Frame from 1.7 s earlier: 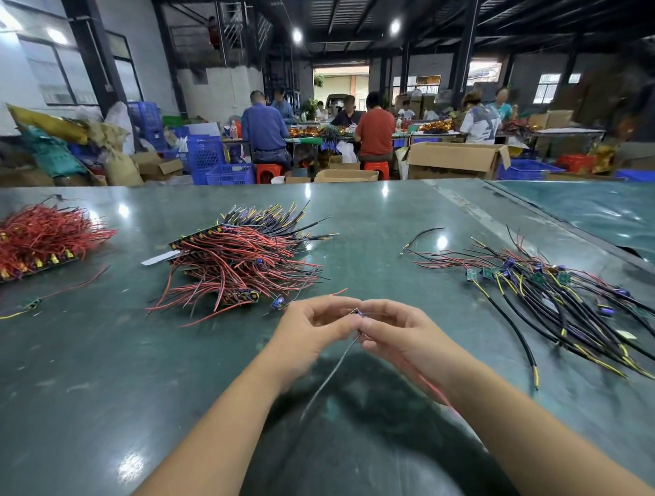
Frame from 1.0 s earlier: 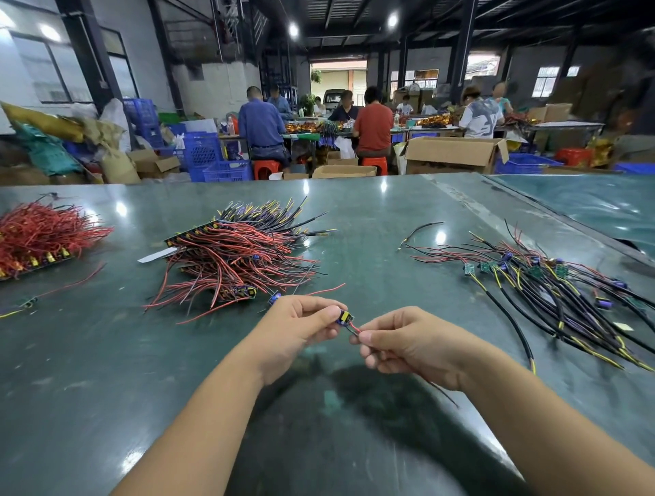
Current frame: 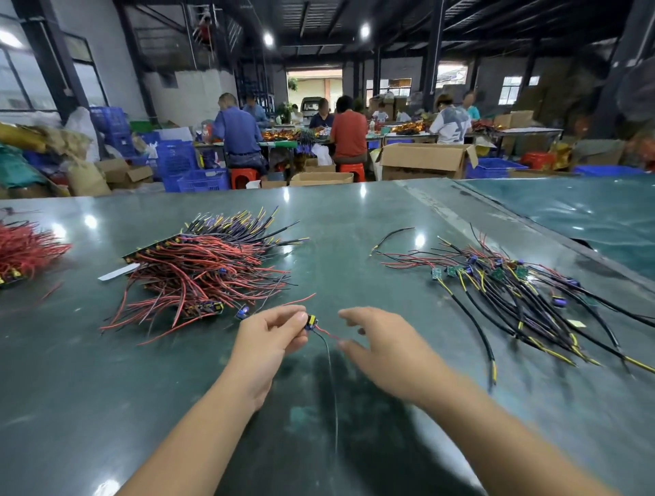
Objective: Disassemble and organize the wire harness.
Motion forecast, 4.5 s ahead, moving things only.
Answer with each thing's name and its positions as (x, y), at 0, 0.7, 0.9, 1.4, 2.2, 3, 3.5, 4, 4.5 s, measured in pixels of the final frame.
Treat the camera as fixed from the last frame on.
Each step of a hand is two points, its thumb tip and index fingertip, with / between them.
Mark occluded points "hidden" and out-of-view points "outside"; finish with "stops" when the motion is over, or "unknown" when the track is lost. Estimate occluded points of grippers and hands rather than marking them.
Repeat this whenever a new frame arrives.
small wired circuit module with purple capacitor: (310, 322) (381, 287) (434, 277) (435, 276) (438, 274) (438, 274) (438, 274) (438, 274) hidden
small wired circuit module with purple capacitor: (243, 312) hidden hidden hidden (336, 325) (293, 300) (318, 320) (319, 315) (436, 265)
left hand: (303, 315)/(310, 311) (283, 302)/(279, 286) (241, 305)/(243, 284) (245, 317)/(246, 296) (334, 335)/(343, 319) (290, 309)/(289, 292) (315, 328)/(317, 303) (301, 317)/(307, 295) (289, 313)/(287, 294)
right hand: (336, 334)/(335, 305) (394, 289)/(389, 287) (443, 288)/(438, 286) (401, 284)/(393, 281) (340, 309)/(325, 336) (400, 286)/(369, 302) (331, 321)/(328, 299) (338, 327)/(324, 340) (435, 277)/(436, 265)

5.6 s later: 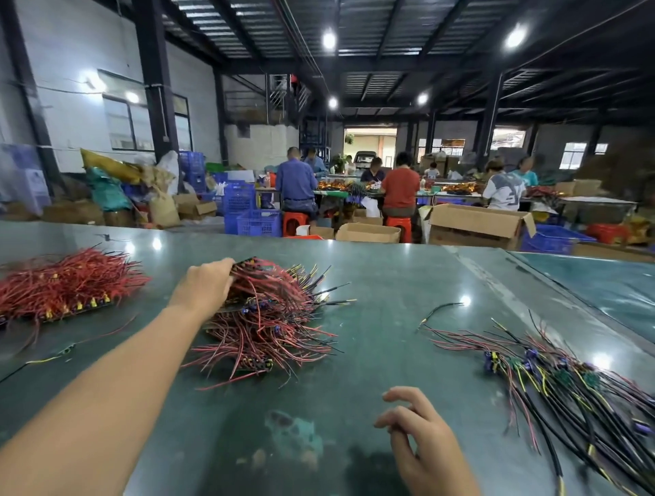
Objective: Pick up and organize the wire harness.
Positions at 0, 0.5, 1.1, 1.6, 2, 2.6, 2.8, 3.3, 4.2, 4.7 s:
circuit board panel with red and black wires: (256, 282) (251, 240) (359, 387) (345, 411) (343, 409) (353, 395) (378, 443) (351, 433) (364, 434) (363, 435)
left hand: (230, 275)/(227, 270) (216, 239)/(219, 239) (341, 406)/(344, 384) (344, 403)/(351, 388) (315, 379)/(329, 383) (354, 415)/(332, 399) (382, 465)/(377, 421) (337, 412)/(351, 390) (351, 427)/(358, 396) (350, 428)/(354, 401)
right hand: (397, 426)/(380, 431) (396, 433)/(375, 441) (402, 394)/(395, 386) (376, 410)/(367, 392) (364, 424)/(357, 404) (407, 372)/(362, 388) (394, 389)/(358, 408) (374, 400)/(363, 394) (381, 423)/(372, 408) (373, 416)/(374, 410)

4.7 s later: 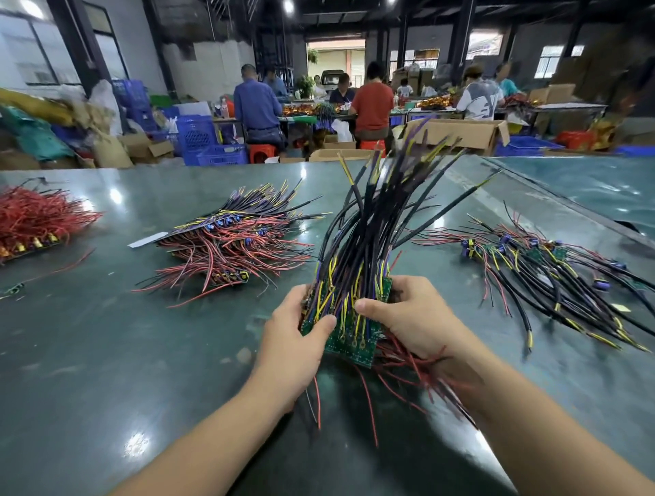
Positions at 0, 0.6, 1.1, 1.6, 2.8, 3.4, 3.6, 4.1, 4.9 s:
circuit board panel with red and black wires: (346, 322) (374, 312) (402, 294) (371, 303) (336, 291) (333, 286) (337, 288) (325, 288) (355, 266)
narrow green circuit board section with wires: hidden (313, 305) (212, 197) (244, 212) stops
small wired circuit strip with purple capacitors: hidden hidden hidden hidden hidden hidden hidden (389, 285) (397, 302)
left hand: (332, 316)/(333, 290) (319, 305)/(329, 290) (218, 198)/(228, 193) (363, 287)/(373, 279) (315, 267)/(326, 271) (308, 259)/(335, 283) (309, 260)/(326, 270) (314, 272)/(325, 273) (342, 247)/(353, 251)
right hand: (354, 302)/(355, 298) (379, 289)/(373, 291) (410, 275)/(396, 261) (372, 279)/(367, 267) (358, 295)/(348, 292) (365, 290)/(343, 280) (368, 293)/(349, 284) (388, 280)/(376, 268) (375, 282)/(356, 271)

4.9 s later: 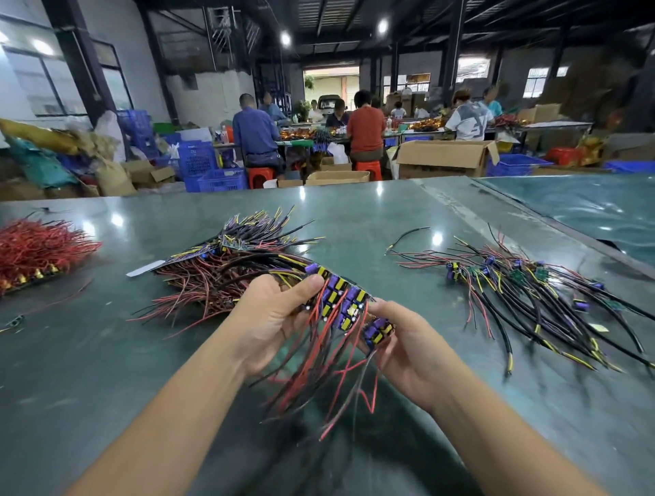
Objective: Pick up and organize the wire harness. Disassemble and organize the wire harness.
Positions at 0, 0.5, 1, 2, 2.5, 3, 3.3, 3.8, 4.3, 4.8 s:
circuit board panel with red and black wires: (336, 298) (315, 299) (242, 314) (268, 296) stops
small circuit module with black cable and red lead: hidden hidden hidden hidden hidden hidden (321, 317) (325, 305) (338, 296) (341, 300)
small wired circuit strip with purple capacitors: (377, 331) (392, 329) (417, 321) (386, 303) (353, 327) (341, 335) (353, 329) (358, 346) stops
left hand: (323, 280)/(335, 283) (301, 278)/(316, 286) (268, 281)/(274, 285) (305, 294)/(337, 293) (361, 343)/(361, 335) (344, 348)/(351, 338) (326, 325)/(330, 316) (334, 305)/(330, 304) (329, 307)/(339, 297) (345, 308)/(335, 302)
right hand: (357, 311)/(340, 300) (366, 309)/(358, 292) (398, 291)/(394, 278) (394, 279)/(379, 273) (357, 299)/(354, 280) (354, 324)/(346, 318) (354, 315)/(353, 310) (337, 327)/(336, 272) (348, 302)/(338, 275) (353, 296)/(324, 303)

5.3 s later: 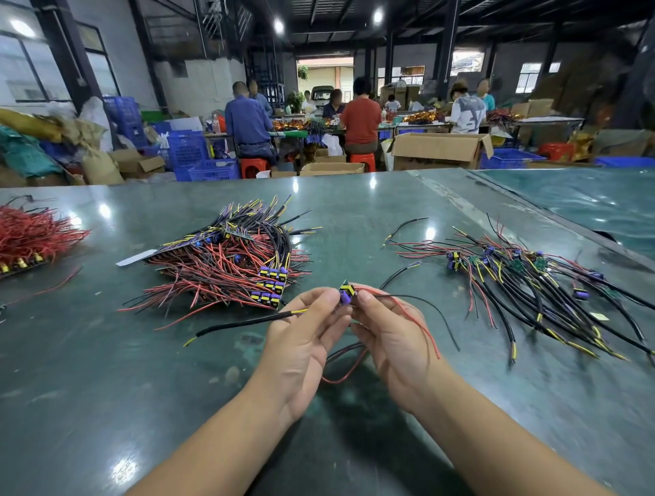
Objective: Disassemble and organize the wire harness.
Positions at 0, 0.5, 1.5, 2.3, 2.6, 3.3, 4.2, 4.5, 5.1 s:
small circuit module with black cable and red lead: (347, 294) (337, 289) (349, 300) (316, 292) (307, 278) (308, 274) (488, 191) (463, 154) (461, 217)
left hand: (335, 299)/(332, 292) (328, 297)/(330, 290) (342, 307)/(337, 301) (314, 295)/(305, 292) (308, 282)/(298, 281) (313, 283)/(304, 276) (320, 294)/(325, 284) (354, 313)/(363, 295) (317, 297)/(324, 288)
right hand: (354, 294)/(342, 289) (369, 297)/(360, 273) (356, 288)/(347, 290) (422, 264)/(418, 262) (419, 257)/(406, 257) (359, 295)/(361, 304) (493, 184)/(480, 194) (457, 148)/(454, 163) (427, 267)/(428, 258)

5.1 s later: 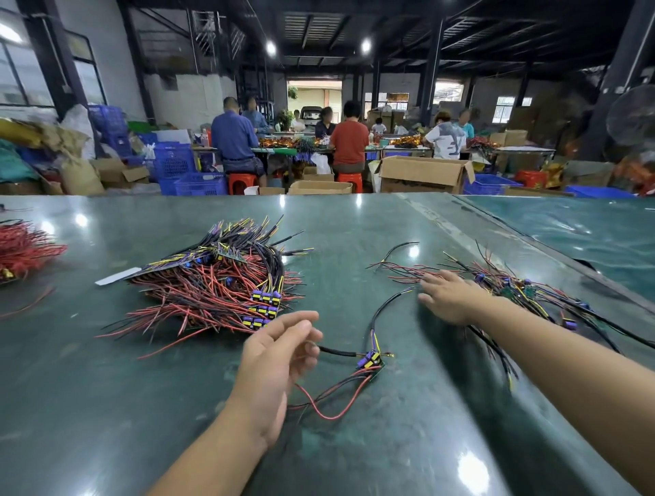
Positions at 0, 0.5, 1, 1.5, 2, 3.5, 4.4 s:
small circuit module with black cable and red lead: (459, 249) (456, 289) stops
small wired circuit strip with purple capacitors: (369, 361) (369, 361) (391, 368) (414, 361) (376, 386) (368, 351) (393, 333)
left hand: (315, 328)/(323, 319) (308, 344)/(328, 335) (296, 343)/(309, 327) (306, 332)/(311, 333) (371, 358)/(385, 318) (362, 359)/(361, 349) (295, 317)/(287, 301)
right hand: (420, 293)/(421, 284) (380, 359)/(349, 336) (393, 373)/(373, 357) (407, 366)/(402, 357) (374, 316)/(361, 323) (361, 353)/(357, 351) (389, 327)/(377, 324)

